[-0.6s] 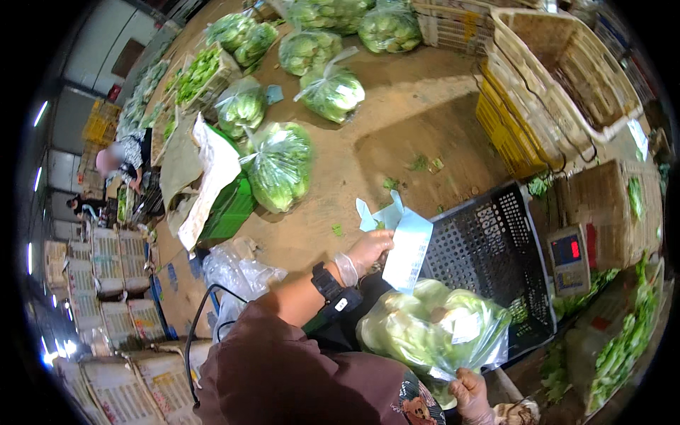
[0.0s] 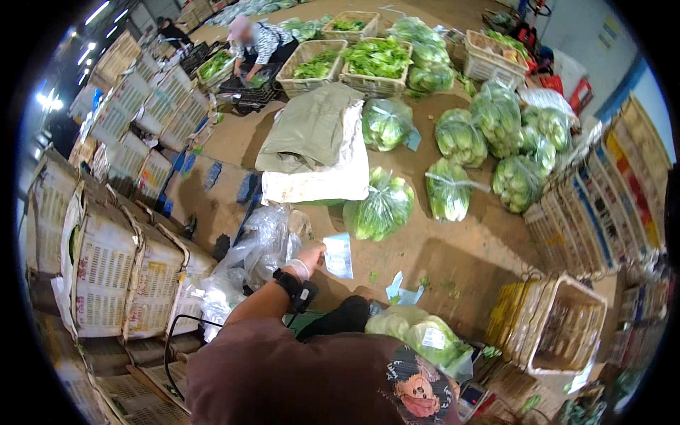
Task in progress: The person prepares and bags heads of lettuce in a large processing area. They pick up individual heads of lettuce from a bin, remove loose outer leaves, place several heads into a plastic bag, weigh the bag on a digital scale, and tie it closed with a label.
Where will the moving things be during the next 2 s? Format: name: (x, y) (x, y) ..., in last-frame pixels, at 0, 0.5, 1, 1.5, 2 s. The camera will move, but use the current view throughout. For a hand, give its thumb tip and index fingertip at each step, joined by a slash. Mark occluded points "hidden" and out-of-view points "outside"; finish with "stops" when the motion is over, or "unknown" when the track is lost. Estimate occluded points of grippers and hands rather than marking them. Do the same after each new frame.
clear plastic bag of lettuce: (421, 336) (464, 235) (494, 154) (483, 101) (464, 63)
light blue paper label: (338, 256) (292, 166) (313, 84) (297, 67) (308, 47)
left hand: (325, 248)/(327, 250) (287, 165)/(287, 169) (304, 85)/(297, 83) (291, 66)/(278, 67) (307, 47)/(294, 48)
right hand: (440, 362)/(434, 374) (498, 269)/(489, 274) (512, 143)/(509, 151) (508, 106)/(507, 109) (490, 68)/(492, 69)

